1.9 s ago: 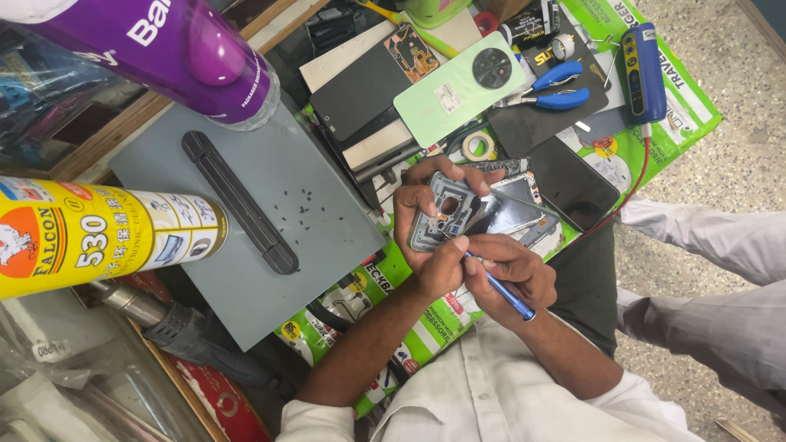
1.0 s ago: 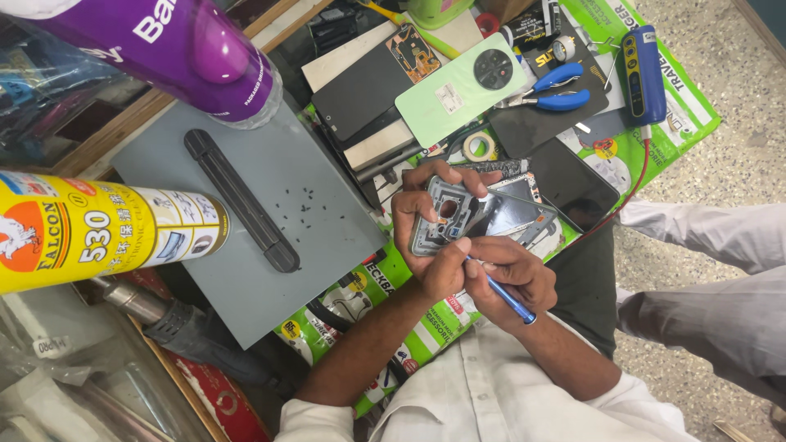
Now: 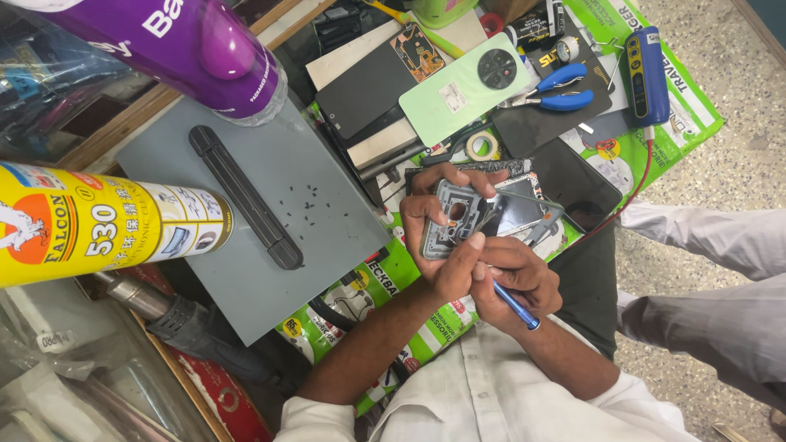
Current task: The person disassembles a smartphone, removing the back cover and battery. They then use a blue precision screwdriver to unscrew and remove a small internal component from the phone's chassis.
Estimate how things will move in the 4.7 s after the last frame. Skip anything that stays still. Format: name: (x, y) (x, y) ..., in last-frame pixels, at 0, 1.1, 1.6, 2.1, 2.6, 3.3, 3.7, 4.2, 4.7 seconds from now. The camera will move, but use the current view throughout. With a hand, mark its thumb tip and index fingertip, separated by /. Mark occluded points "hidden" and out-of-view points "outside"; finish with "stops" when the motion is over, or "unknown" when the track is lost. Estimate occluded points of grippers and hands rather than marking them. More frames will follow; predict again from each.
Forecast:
left hand: (477, 229)/(443, 210) (468, 241)/(435, 215) (472, 235)/(435, 213) (467, 240)/(435, 218) (471, 244)/(433, 219) (472, 239)/(438, 219) (472, 243)/(439, 219) (472, 237)/(442, 225) (474, 244)/(441, 226)

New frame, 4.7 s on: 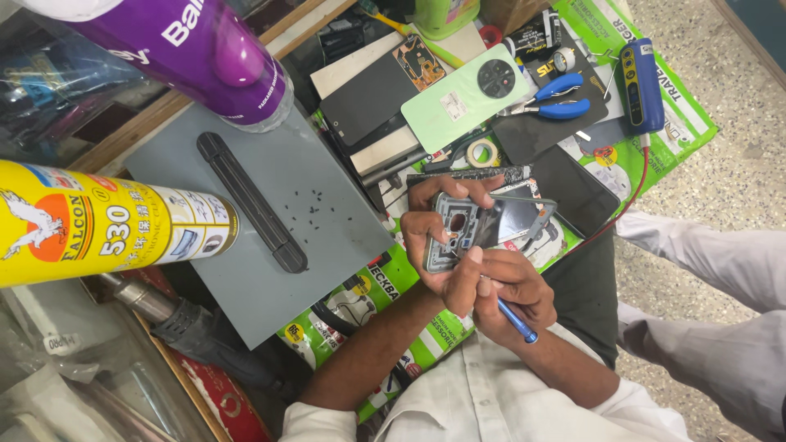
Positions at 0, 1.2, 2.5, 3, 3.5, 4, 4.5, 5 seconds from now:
blue precision screwdriver: (505, 308) (530, 277) (535, 256) (531, 249) (532, 255) (522, 251) (532, 256) (531, 253)
left hand: (473, 244)/(441, 227) (457, 218)/(465, 167) (479, 217)/(479, 169) (458, 209)/(473, 168) (455, 223)/(476, 166) (452, 223)/(468, 169) (456, 228)/(476, 169) (467, 229)/(474, 170)
right hand: (483, 277)/(496, 281) (495, 252)/(519, 258) (494, 232)/(517, 238) (494, 227)/(517, 236) (495, 230)/(518, 244) (488, 226)/(511, 239) (495, 233)/(519, 245) (494, 229)/(520, 243)

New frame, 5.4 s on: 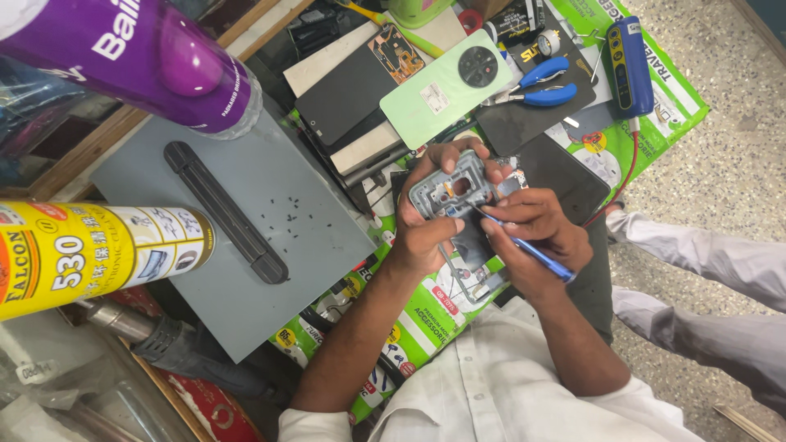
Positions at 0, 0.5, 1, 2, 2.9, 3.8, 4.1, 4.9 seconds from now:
blue precision screwdriver: (524, 246) (520, 252) (513, 255) (525, 264) (518, 270) (508, 272) (525, 275) (515, 274)
left hand: (452, 229)/(454, 168) (456, 228)/(454, 169) (459, 222)/(452, 167) (471, 226)/(464, 174) (453, 231)/(450, 184) (464, 224)/(444, 183) (472, 233)/(451, 191) (473, 222)/(444, 190)
right hand: (486, 219)/(511, 230) (479, 228)/(508, 241) (475, 225)/(504, 242) (483, 236)/(516, 248) (478, 249)/(502, 252) (471, 241)/(492, 249) (482, 247)/(508, 250) (475, 240)/(499, 250)

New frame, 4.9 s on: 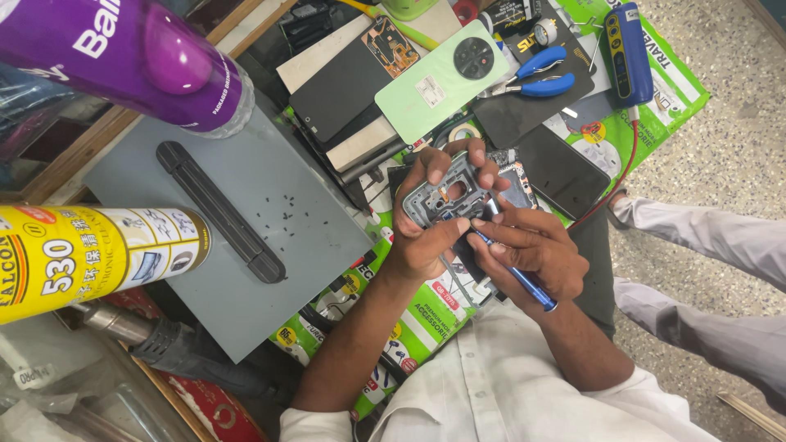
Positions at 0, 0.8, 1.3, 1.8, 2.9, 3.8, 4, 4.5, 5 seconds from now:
left hand: (471, 220)/(441, 188) (430, 219)/(428, 180) (453, 219)/(436, 176) (458, 215)/(436, 179) (457, 231)/(440, 186) (462, 228)/(441, 186) (458, 228)/(440, 190) (453, 229)/(439, 184) (459, 226)/(438, 189)

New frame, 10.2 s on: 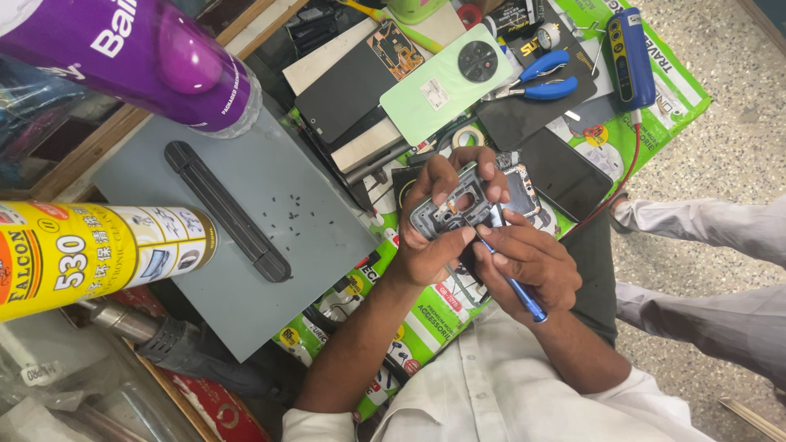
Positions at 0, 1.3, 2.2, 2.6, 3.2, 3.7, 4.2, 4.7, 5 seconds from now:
blue precision screwdriver: (513, 281) (499, 284) (499, 282) (496, 281) (496, 282) (506, 284) (503, 285) (505, 280) (509, 280)
left hand: (472, 233)/(444, 200) (460, 232)/(437, 197) (455, 237)/(435, 199) (455, 236)/(432, 198) (459, 233)/(434, 198) (466, 230)/(438, 200) (462, 233)/(436, 197) (460, 229)/(435, 196) (450, 235)/(430, 197)
right hand: (476, 243)/(503, 256) (463, 243)/(486, 258) (464, 252)/(490, 260) (460, 252)/(487, 257) (459, 247)/(482, 258) (472, 245)/(496, 256) (466, 245)/(490, 256) (472, 243)/(498, 255) (478, 247)/(500, 256)

